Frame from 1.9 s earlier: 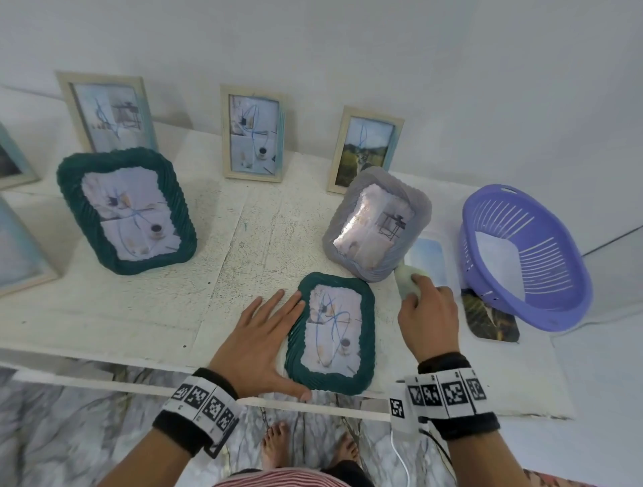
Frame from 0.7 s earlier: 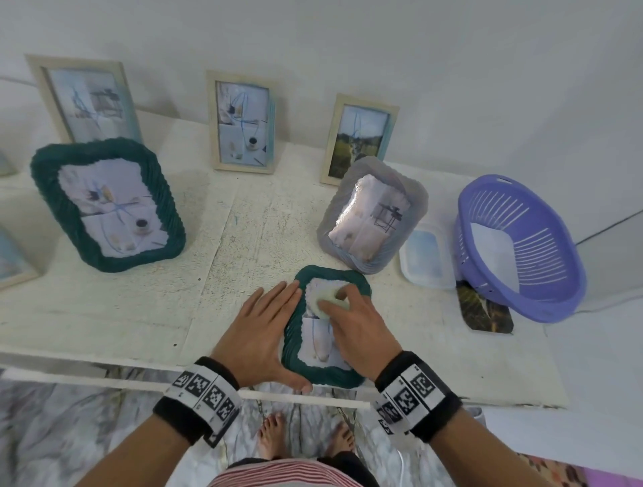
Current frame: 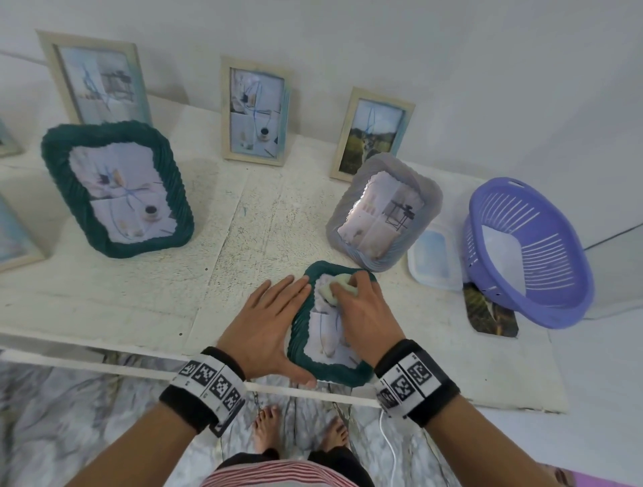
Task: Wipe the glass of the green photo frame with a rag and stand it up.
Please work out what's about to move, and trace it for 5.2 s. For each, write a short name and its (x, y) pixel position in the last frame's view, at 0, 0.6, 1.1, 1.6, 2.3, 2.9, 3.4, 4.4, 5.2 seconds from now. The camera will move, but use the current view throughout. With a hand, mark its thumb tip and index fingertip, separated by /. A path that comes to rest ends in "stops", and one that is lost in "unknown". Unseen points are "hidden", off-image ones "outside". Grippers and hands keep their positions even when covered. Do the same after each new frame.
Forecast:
green photo frame: (330, 324) (335, 321) (335, 323) (335, 323) (336, 323) (335, 323) (338, 324) (340, 326) (349, 322)
pale green rag: (339, 288) (335, 332) (354, 328) (350, 336) (338, 349) (359, 324) (379, 326) (438, 259) (438, 259)
left hand: (319, 382)/(310, 283) (319, 380)/(309, 285) (319, 380)/(309, 286) (320, 381)/(309, 285) (321, 382)/(310, 284) (320, 381)/(310, 283) (321, 383)/(311, 283) (328, 376)/(308, 282) (370, 330)/(345, 290)
right hand: (350, 316)/(335, 291) (348, 358)/(328, 340) (373, 353)/(352, 334) (365, 356)/(344, 339) (357, 368)/(331, 359) (379, 347)/(359, 337) (396, 335)/(374, 321) (379, 318)/(379, 300) (382, 309)/(354, 303)

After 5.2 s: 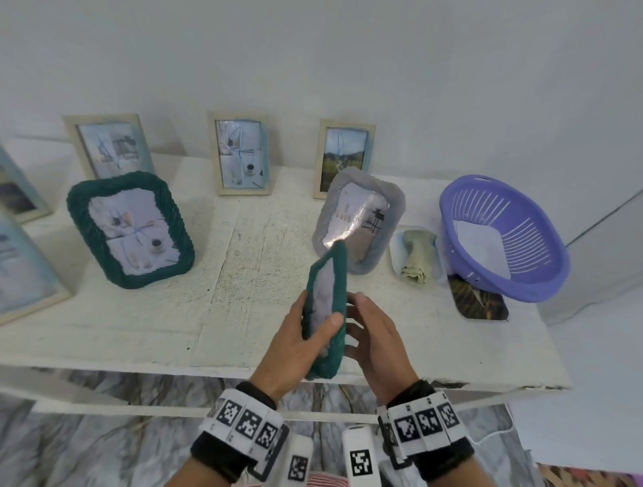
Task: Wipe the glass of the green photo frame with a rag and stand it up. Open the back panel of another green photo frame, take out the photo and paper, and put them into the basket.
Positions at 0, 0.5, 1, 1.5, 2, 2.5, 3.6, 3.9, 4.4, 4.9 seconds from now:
green photo frame: (325, 309) (339, 296) (364, 298) (290, 270) (242, 211) (248, 213) stops
green photo frame: (131, 229) (131, 229) (131, 229) (131, 229) (131, 229) (131, 229) (132, 231) (146, 250) (298, 312) (340, 330)
left hand: (344, 313)/(325, 286) (351, 301)/(324, 261) (395, 328)/(340, 260) (224, 222)/(268, 237) (194, 159)/(234, 190) (208, 191)/(236, 209) (98, 250)/(74, 227) (83, 263)/(73, 235) (276, 304)/(260, 275) (360, 329)/(332, 290)
right hand: (357, 297)/(334, 297) (364, 306)/(358, 291) (413, 261)/(373, 280) (326, 226)/(300, 230) (270, 166)/(259, 183) (280, 182)/(268, 200) (156, 226)/(158, 211) (177, 229)/(179, 224) (331, 291)/(327, 288) (368, 320)/(354, 320)

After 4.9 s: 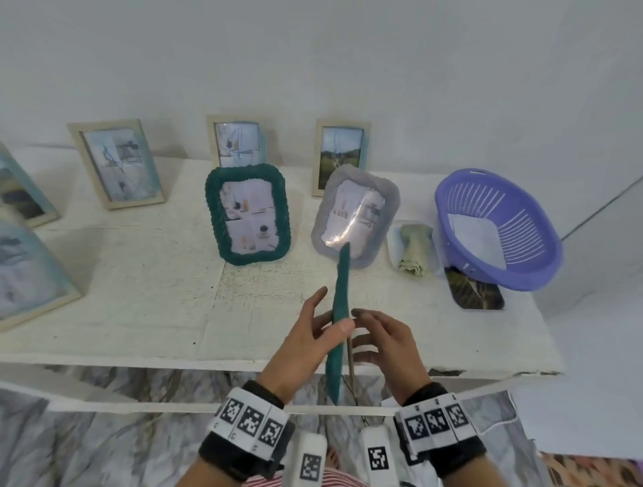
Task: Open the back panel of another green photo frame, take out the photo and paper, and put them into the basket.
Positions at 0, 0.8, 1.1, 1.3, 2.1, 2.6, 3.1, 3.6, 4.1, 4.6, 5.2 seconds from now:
green photo frame: (339, 321) (348, 334) stops
brown cardboard back panel: (351, 351) (351, 332) (350, 333) (350, 333) (348, 333) (349, 333) (350, 332) (350, 332) (348, 332) (348, 326) (378, 314)
left hand: (355, 319)/(329, 284) (329, 314)/(308, 303) (348, 319)/(313, 282) (348, 320)/(312, 282) (347, 320)/(322, 291) (346, 322)/(320, 289) (351, 330)/(314, 280) (350, 329)/(315, 281) (328, 365)/(310, 300) (318, 360)/(319, 317) (320, 359)/(319, 318)
right hand: (365, 311)/(352, 311) (384, 324)/(390, 325) (377, 310)/(368, 283) (379, 309)/(368, 293) (353, 329)/(360, 301) (358, 330)/(362, 303) (404, 369)/(372, 374) (384, 363)/(360, 345) (374, 359)/(360, 350) (330, 353)/(362, 337) (379, 327)/(392, 320)

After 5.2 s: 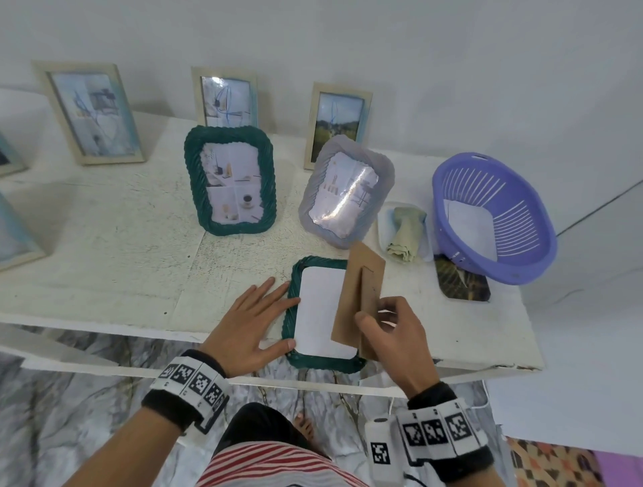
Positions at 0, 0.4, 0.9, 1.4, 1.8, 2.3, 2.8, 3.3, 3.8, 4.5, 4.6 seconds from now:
brown cardboard back panel: (359, 297) (396, 316) (445, 277) stops
printed collage photo: (321, 311) (321, 311) (324, 308) (326, 305) (327, 305) (328, 294) (387, 283) (353, 289) (395, 282) (471, 271) (472, 277)
purple plastic basket: (494, 218) (494, 218) (494, 218) (494, 218) (494, 218) (494, 218) (494, 218) (494, 218) (497, 218) (519, 209) (514, 213)
left hand: (296, 339)/(298, 296) (294, 337)/(295, 293) (295, 337)/(296, 293) (297, 338)/(291, 282) (300, 336)/(292, 284) (301, 339)/(293, 284) (299, 340)/(301, 294) (309, 301)/(313, 283) (369, 297)/(367, 265) (453, 265)/(436, 246) (453, 265)/(439, 251)
right hand: (359, 311)/(373, 304) (391, 333)/(414, 323) (321, 355)/(331, 339) (329, 346)/(334, 339) (323, 351)/(336, 340) (331, 331)/(335, 336) (409, 311)/(407, 286) (378, 329)/(379, 305) (473, 298)/(484, 271) (536, 261)/(534, 242) (527, 271)/(523, 252)

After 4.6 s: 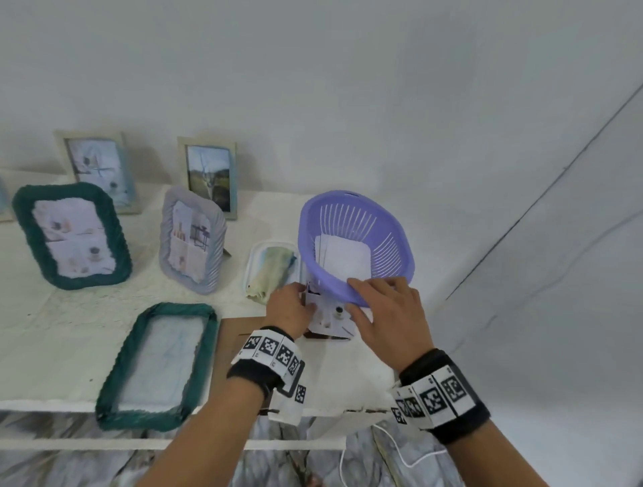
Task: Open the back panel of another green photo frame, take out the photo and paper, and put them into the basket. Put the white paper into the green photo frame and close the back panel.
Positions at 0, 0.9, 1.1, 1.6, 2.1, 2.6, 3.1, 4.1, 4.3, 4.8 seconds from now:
brown cardboard back panel: (231, 343) (231, 343) (231, 343) (231, 343) (231, 343) (231, 343) (231, 343) (231, 343) (231, 343) (202, 361)
white paper sheet: (343, 259) (343, 259) (339, 270) (342, 259) (294, 227) (137, 303) (139, 357) (143, 366) (141, 366) (123, 364)
purple plastic basket: (356, 247) (346, 260) (344, 259) (343, 259) (351, 256) stops
left hand: (312, 303)/(305, 290) (297, 276)/(289, 260) (298, 277)/(290, 259) (298, 275)/(288, 256) (255, 262)/(257, 245) (124, 313)/(127, 305) (125, 361)/(125, 356) (130, 365)/(137, 343) (131, 364)/(138, 342) (119, 357)/(127, 338)
right hand: (350, 306)/(353, 287) (334, 231)/(340, 227) (339, 255)/(341, 237) (339, 227)/(337, 222) (320, 188)/(308, 176) (186, 304)/(189, 274) (186, 352)/(197, 325) (189, 357)/(203, 338) (190, 356)/(196, 351) (223, 359)/(258, 349)

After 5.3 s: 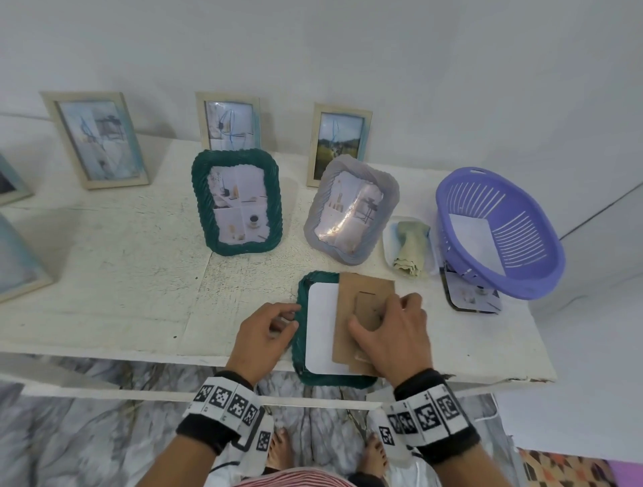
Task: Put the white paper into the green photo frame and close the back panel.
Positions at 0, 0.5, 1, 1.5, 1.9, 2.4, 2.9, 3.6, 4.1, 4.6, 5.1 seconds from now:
brown cardboard back panel: (363, 319) (327, 324) (330, 323) (340, 326) (346, 331) (345, 331) (344, 332) stops
left hand: (294, 324)/(301, 308) (296, 323)/(302, 309) (309, 328)/(319, 306) (331, 347)/(334, 318) (331, 354)/(334, 316) (330, 355)/(332, 317) (331, 356)/(332, 318) (330, 356)/(331, 319) (330, 355)/(333, 319) (299, 364)/(294, 359) (302, 374)/(303, 369)
right hand: (351, 314)/(381, 311) (320, 321)/(353, 306) (318, 321)/(353, 309) (371, 351)/(363, 340) (360, 376)/(365, 355) (361, 373)/(363, 367) (373, 383)/(371, 376) (372, 378)/(367, 372) (369, 373)/(367, 369) (339, 392)/(341, 363) (338, 391)/(341, 361)

